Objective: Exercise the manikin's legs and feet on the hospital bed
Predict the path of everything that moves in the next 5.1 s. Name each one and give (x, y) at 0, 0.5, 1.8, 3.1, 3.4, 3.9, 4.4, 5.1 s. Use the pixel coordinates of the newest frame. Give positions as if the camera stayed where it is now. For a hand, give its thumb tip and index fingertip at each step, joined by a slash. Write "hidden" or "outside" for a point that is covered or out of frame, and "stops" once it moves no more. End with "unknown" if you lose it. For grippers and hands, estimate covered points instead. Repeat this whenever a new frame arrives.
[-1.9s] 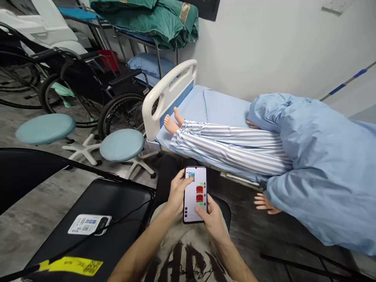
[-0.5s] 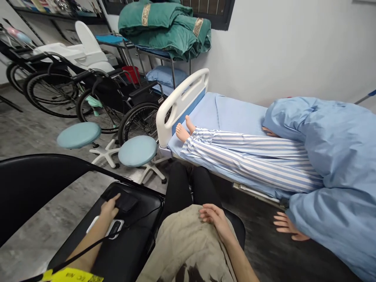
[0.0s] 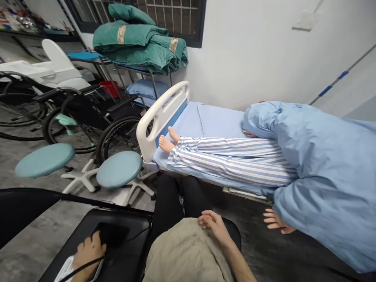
right hand: (204, 215)/(203, 214) (199, 167)/(199, 173) (209, 143)/(209, 151) (257, 153)/(256, 161) (269, 154)/(266, 161) (285, 155)/(281, 163) (279, 159)/(276, 165) (193, 143)/(192, 150)

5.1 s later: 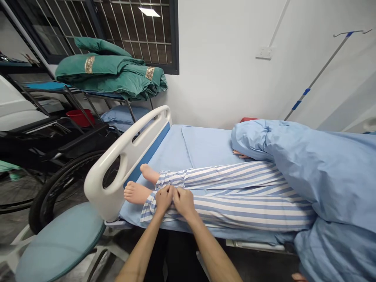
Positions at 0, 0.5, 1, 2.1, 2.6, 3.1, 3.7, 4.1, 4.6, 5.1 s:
left hand: (172, 186)/(170, 194) (175, 181)/(172, 190) (194, 182)/(191, 192) (232, 188)/(229, 197) (250, 189)/(247, 199) (260, 193)/(260, 202) (216, 181)/(216, 191) (179, 186)/(179, 190) (177, 186)/(178, 190) (172, 185)/(175, 186)
right hand: (177, 188)/(177, 198) (181, 182)/(183, 193) (199, 185)/(200, 196) (239, 191)/(237, 201) (261, 192)/(261, 202) (291, 187)/(289, 198) (285, 190)/(281, 198) (275, 191)/(273, 196) (187, 176)/(191, 184) (174, 177)/(176, 182)

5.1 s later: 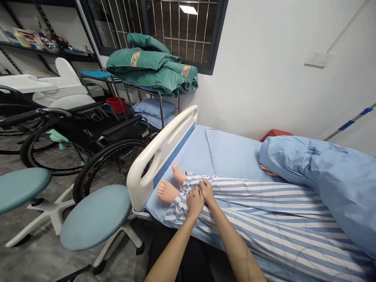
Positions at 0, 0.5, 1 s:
right hand: (201, 181)/(203, 187) (198, 185)/(197, 191) (191, 181)/(190, 174)

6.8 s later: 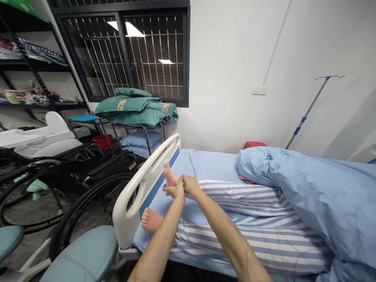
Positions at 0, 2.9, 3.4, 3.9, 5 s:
manikin's right leg in striped pajamas: (223, 193) (218, 200) (216, 199) stops
left hand: (183, 176)/(170, 180) (149, 209)/(152, 207) (152, 206)/(152, 211) (176, 191)/(172, 190) (168, 225)/(164, 224)
right hand: (182, 185)/(182, 180) (183, 190)/(180, 186) (204, 216)/(200, 213) (203, 227)/(202, 226) (204, 227)/(204, 227)

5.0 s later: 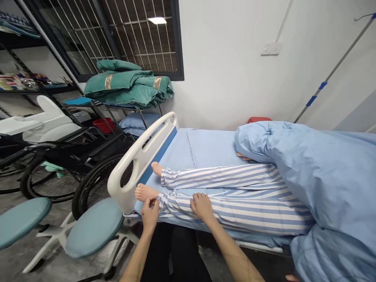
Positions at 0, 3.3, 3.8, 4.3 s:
manikin's left leg in striped pajamas: (211, 210) (207, 215) (204, 211) (218, 176)
left hand: (158, 199)/(156, 197) (136, 197)/(136, 199) (132, 195)/(136, 190) unknown
right hand: (193, 200)/(194, 199) (165, 223)/(168, 207) (163, 220)/(167, 204) (182, 177)/(191, 153)

